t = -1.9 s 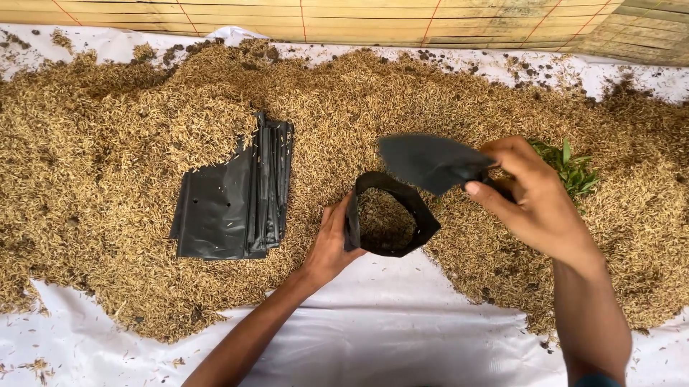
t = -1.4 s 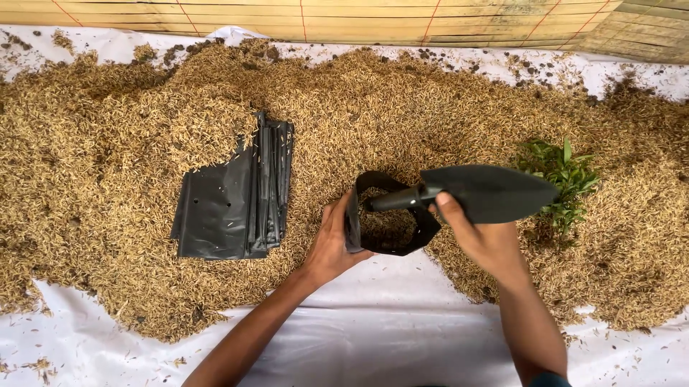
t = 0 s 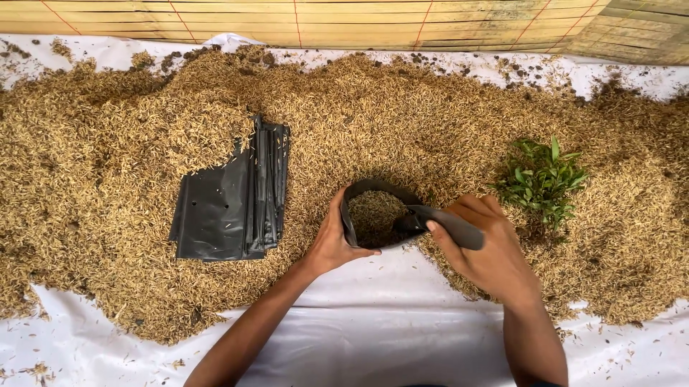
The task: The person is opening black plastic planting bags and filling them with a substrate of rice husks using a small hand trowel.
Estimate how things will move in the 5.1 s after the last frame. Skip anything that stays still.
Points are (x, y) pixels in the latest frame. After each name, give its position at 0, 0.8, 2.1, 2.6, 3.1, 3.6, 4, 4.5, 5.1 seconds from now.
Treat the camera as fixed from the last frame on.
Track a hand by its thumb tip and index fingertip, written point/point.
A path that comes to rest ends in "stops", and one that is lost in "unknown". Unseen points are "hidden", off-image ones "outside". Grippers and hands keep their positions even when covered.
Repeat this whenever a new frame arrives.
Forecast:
black hand trowel: (436, 223) (425, 235) (404, 279) (428, 281) (428, 257) (423, 260) (417, 243) (429, 278) (432, 253)
left hand: (379, 252)/(351, 186) (380, 251)/(353, 187) (366, 204)/(352, 159) (358, 195)/(380, 198) (367, 220)/(381, 182) (376, 202)/(381, 181) stops
right hand: (434, 222)/(435, 230) (418, 238)/(415, 224) (403, 284)/(389, 256) (427, 287)/(412, 260) (424, 271)/(412, 243) (410, 253)/(405, 243) (409, 239)/(406, 227) (426, 273)/(413, 256) (432, 265)/(425, 236)

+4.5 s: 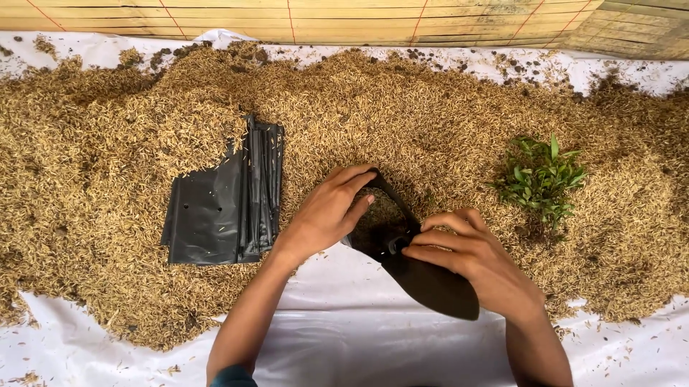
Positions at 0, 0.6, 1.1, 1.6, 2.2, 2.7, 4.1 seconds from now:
black hand trowel: (422, 277) (425, 252) (416, 247) (407, 253) (398, 276) (412, 252) (465, 156)
left hand: (367, 201)/(371, 176) (369, 201)/(373, 177) (367, 200)/(374, 177) (368, 199)/(374, 177) (364, 200)/(376, 179) (366, 198)/(374, 178) (362, 261)/(332, 172)
right hand: (419, 273)/(406, 255) (425, 264)/(418, 235) (411, 248)/(407, 229) (400, 245)/(393, 230) (405, 282)/(383, 248) (402, 253)/(398, 235) (465, 194)/(475, 173)

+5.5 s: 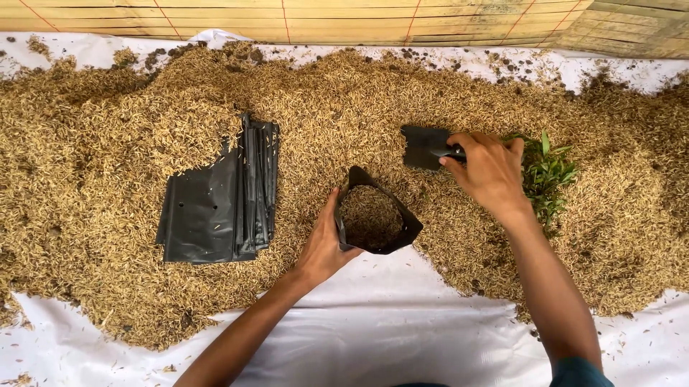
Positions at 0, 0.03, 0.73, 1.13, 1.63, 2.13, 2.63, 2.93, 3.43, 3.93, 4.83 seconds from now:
black hand trowel: (433, 148) (431, 148) (446, 141) (436, 168) (411, 190) (486, 123) (432, 139) (423, 136) (447, 134) (413, 190) (423, 212)
left hand: (361, 247)/(334, 186) (361, 247)/(334, 186) (368, 248)/(337, 184) (368, 254)/(334, 189) (369, 255)/(341, 189) (368, 251)/(343, 192) (366, 254)/(347, 198) (368, 255)/(345, 197) (370, 258)/(336, 192) stops
right hand: (451, 160)/(451, 145) (449, 159)/(449, 144) (469, 150)/(468, 137) (462, 170)/(455, 152) (440, 191)/(440, 167) (503, 126)/(513, 113) (448, 142)/(448, 133) (440, 140)/(439, 131) (474, 141)/(473, 121) (438, 187)/(436, 163) (400, 213)/(399, 205)

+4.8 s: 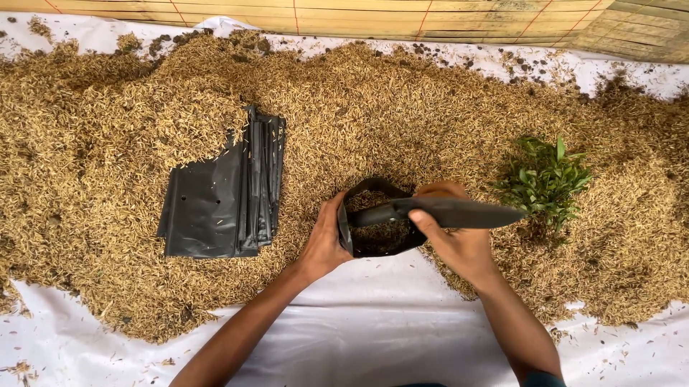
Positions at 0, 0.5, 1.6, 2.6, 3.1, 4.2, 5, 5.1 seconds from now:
black hand trowel: (436, 212) (440, 216) (440, 239) (435, 240) (420, 255) (429, 246) (432, 251) (440, 255)
left hand: (375, 252)/(347, 189) (377, 263)/(353, 187) (376, 186)/(386, 178) (391, 191)/(401, 185) (380, 187)/(394, 181) (367, 195)/(383, 173) (382, 210)/(380, 176) (381, 202)/(381, 176)
right hand: (412, 212)/(412, 203) (426, 209)/(431, 213) (420, 238)/(422, 238) (424, 229)/(421, 227) (407, 240)/(404, 237) (420, 237)/(419, 228) (421, 262)/(418, 239) (423, 260)/(417, 242)

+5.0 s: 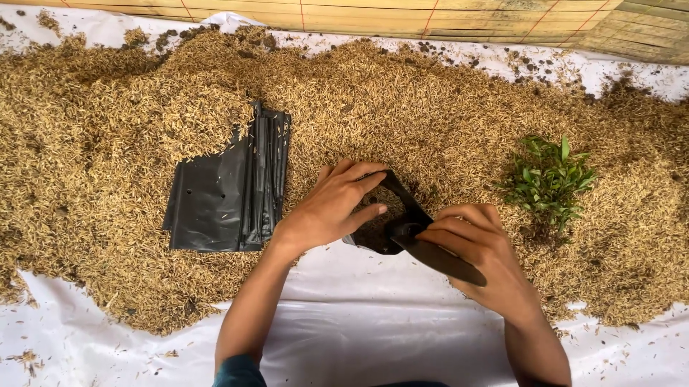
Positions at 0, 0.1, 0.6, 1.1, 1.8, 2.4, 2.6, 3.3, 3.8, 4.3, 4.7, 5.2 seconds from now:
black hand trowel: (431, 253) (439, 257) (414, 266) (397, 274) (397, 268) (422, 227) (515, 161) (460, 37) (433, 61) (487, 50) (445, 50) (387, 63)
left hand: (381, 211)/(380, 177) (381, 203)/(381, 177) (378, 198)/(382, 179) (376, 196)/(379, 178) (375, 196)/(378, 176) (380, 195)/(383, 175) (380, 194)/(383, 175) (379, 192)/(383, 172) (380, 191)/(383, 171) (379, 192)/(382, 174) stops
right hand: (419, 264)/(416, 240) (421, 261)/(415, 244) (402, 258)/(397, 253) (383, 259)/(384, 248) (388, 248)/(386, 236) (416, 219)/(416, 216) (507, 170)/(498, 153) (488, 58)/(480, 34) (454, 73)/(442, 66) (523, 52)/(509, 32) (469, 61)/(461, 55) (403, 72)/(390, 65)

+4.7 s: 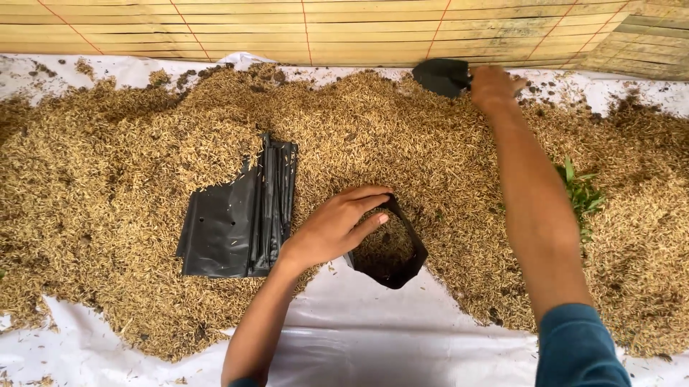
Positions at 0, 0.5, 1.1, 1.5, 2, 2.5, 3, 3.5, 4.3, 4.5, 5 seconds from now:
black hand trowel: (452, 77) (396, 91) (450, 81) (480, 87) (407, 76) (350, 87) (379, 87) (452, 87) (336, 88) (276, 71) (374, 63)
left hand: (383, 217)/(386, 199) (382, 219)/(390, 199) (386, 216)/(391, 197) (385, 217)/(389, 200) (383, 219)/(388, 200) (382, 222)/(387, 203) (383, 222)/(389, 202) (384, 223)/(390, 202) (380, 231)/(390, 209) (383, 231)/(384, 211) (382, 229)/(372, 225)
right hand: (477, 87)/(469, 82) (411, 99)/(400, 93) (467, 87)/(458, 80) (515, 78)/(500, 73) (429, 78)/(424, 74) (350, 84)/(344, 80) (379, 82)/(371, 78) (479, 88)/(470, 75) (358, 93)/(361, 90) (311, 76)/(296, 70) (402, 65)/(394, 65)

